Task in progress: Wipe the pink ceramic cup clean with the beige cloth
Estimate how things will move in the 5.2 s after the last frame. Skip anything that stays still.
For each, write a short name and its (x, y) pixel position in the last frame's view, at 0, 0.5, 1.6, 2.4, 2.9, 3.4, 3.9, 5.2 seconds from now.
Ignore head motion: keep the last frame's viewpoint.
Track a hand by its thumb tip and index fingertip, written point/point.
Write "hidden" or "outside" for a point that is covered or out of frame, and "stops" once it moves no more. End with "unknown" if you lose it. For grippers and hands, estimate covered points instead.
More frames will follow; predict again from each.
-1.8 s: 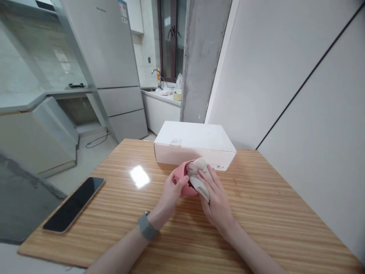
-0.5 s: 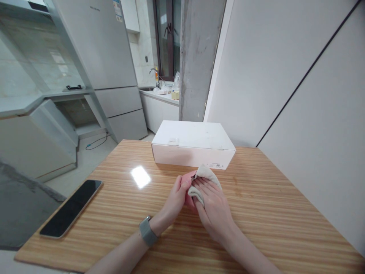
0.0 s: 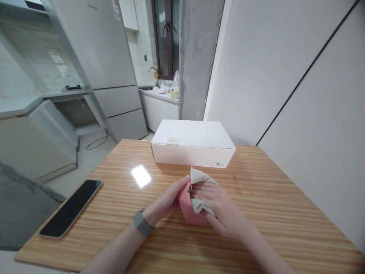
pink ceramic cup: (191, 203) (191, 198) (191, 194) (191, 201) (193, 189) (190, 200) (192, 192) (193, 205)
beige cloth: (202, 190) (202, 185) (204, 183) (202, 187) (208, 180) (202, 187) (207, 182) (204, 190)
left hand: (189, 176)/(200, 183) (192, 178)/(201, 182) (193, 178)/(201, 182) (192, 179)/(197, 192) (191, 179)/(199, 180) (193, 181)/(196, 194) (192, 179)/(202, 177) (193, 183)/(201, 192)
right hand: (199, 210)/(187, 203) (196, 201)/(187, 195) (197, 201)/(189, 188) (198, 205)/(188, 202) (203, 196)/(192, 188) (198, 208)/(186, 200) (202, 201)/(191, 191) (200, 209)/(190, 206)

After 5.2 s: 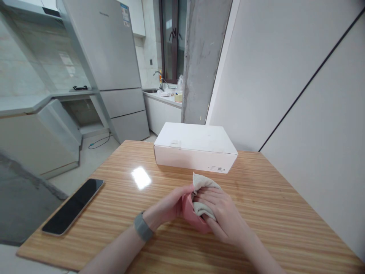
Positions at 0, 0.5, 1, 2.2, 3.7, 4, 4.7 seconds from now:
pink ceramic cup: (194, 209) (190, 203) (190, 197) (194, 200) (193, 201) (193, 199) (193, 194)
beige cloth: (205, 194) (203, 190) (205, 188) (209, 189) (207, 190) (210, 190) (210, 187)
left hand: (195, 187)/(202, 196) (196, 190)/(194, 198) (197, 192)/(198, 188) (196, 189)/(196, 191) (197, 188)/(199, 195) (193, 184)/(200, 188) (194, 188)/(194, 189)
right hand: (201, 213)/(191, 210) (200, 207)/(188, 199) (197, 202)/(189, 196) (201, 206)/(192, 197) (199, 204)/(189, 198) (202, 208)/(191, 196) (202, 203)/(194, 192)

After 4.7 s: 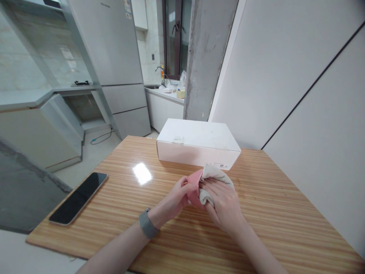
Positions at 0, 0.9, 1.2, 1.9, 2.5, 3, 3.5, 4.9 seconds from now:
pink ceramic cup: (196, 189) (198, 195) (197, 191) (199, 187) (198, 182) (207, 190) (202, 188) (205, 188)
beige cloth: (214, 183) (214, 186) (213, 184) (224, 176) (216, 178) (221, 176) stops
left hand: (198, 183)/(198, 185) (199, 182)/(196, 188) (199, 183)/(195, 185) (185, 168)/(195, 172) (190, 171)/(197, 168) (189, 172)/(201, 185) (191, 175)/(196, 179) (196, 181)/(201, 179)
right hand: (205, 197)/(197, 187) (205, 205)/(195, 194) (203, 199)/(193, 187) (228, 170)/(218, 169) (216, 177)/(209, 169) (223, 172)/(216, 169) (220, 175)/(209, 168) (220, 178)/(213, 169)

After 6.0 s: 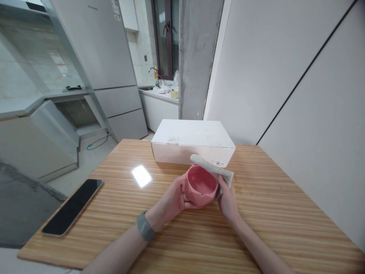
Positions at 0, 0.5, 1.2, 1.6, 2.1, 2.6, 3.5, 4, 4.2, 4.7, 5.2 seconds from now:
pink ceramic cup: (201, 186) (194, 190) (200, 186) (202, 193) (198, 183) (201, 192) (201, 190) (195, 178) (198, 180) (195, 184) (195, 186)
beige cloth: (216, 171) (211, 176) (214, 172) (213, 172) (213, 170) (212, 171) (213, 171) (209, 168) (213, 169) (213, 170) (210, 173)
left hand: (190, 177)/(200, 181) (185, 178)/(191, 184) (187, 174)/(198, 179) (189, 180)/(195, 187) (190, 179)/(196, 179) (189, 180)/(194, 186) (188, 177)/(196, 186) (190, 179)/(194, 174) (193, 183)/(196, 177) (184, 174)/(190, 177) (186, 177)/(184, 182)
right hand: (217, 173)/(211, 168) (211, 174)/(206, 170) (216, 174)/(209, 168) (217, 171)/(209, 167) (214, 176)/(209, 167) (217, 170)/(209, 167) (216, 168)/(209, 167) (210, 178)/(208, 169) (216, 175)/(211, 167) (216, 171)/(209, 168) (213, 171)/(205, 170)

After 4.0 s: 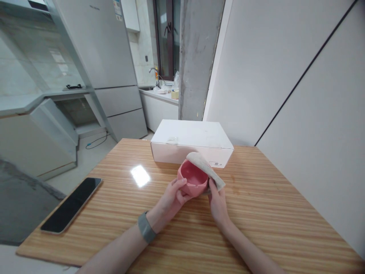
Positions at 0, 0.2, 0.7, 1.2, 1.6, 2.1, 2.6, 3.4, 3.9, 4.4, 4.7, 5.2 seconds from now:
pink ceramic cup: (193, 178) (196, 180) (193, 184) (193, 186) (192, 178) (199, 188) (192, 176) (191, 174) (189, 178) (195, 172) (193, 174) (187, 175)
beige cloth: (207, 168) (211, 170) (210, 171) (208, 174) (205, 170) (209, 172) (208, 169) (213, 173) (213, 174) (213, 175) (211, 178) (208, 175)
left hand: (188, 179)/(193, 174) (191, 182)/(194, 176) (182, 174)/(188, 177) (184, 177)/(182, 182) (187, 177)/(187, 171) (186, 177)/(190, 185) (185, 174)/(184, 166) (175, 167)/(189, 166) (179, 171)/(187, 169) (178, 169)/(186, 169) (179, 172)/(190, 168) (184, 176)/(180, 166)
right hand: (208, 178)/(206, 169) (214, 175)/(209, 167) (214, 172)/(207, 168) (211, 171)/(203, 171) (207, 179)/(204, 168) (215, 171)/(208, 169) (210, 180)/(208, 168) (220, 170)/(210, 164) unknown

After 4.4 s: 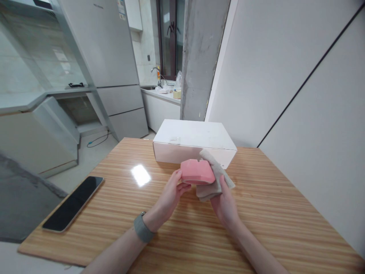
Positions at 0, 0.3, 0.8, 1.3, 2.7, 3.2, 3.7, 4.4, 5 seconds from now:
pink ceramic cup: (197, 173) (196, 175) (190, 176) (198, 175) (198, 178) (192, 181) (202, 177) (196, 181) (200, 180)
beige cloth: (216, 176) (214, 180) (210, 177) (216, 179) (216, 179) (208, 177) (211, 179) (215, 180) (219, 183)
left hand: (181, 169)/(188, 169) (182, 172)/(192, 169) (187, 176)/(183, 166) (184, 171)/(187, 163) (185, 173)/(194, 169) (186, 174)/(190, 172) (187, 175)/(194, 174) (190, 178)/(186, 166) (185, 175)/(195, 170)
right hand: (221, 173)/(210, 169) (220, 172)/(207, 167) (214, 181)/(209, 170) (221, 172)/(211, 167) (221, 175)/(209, 170) (209, 188)/(205, 169) unknown

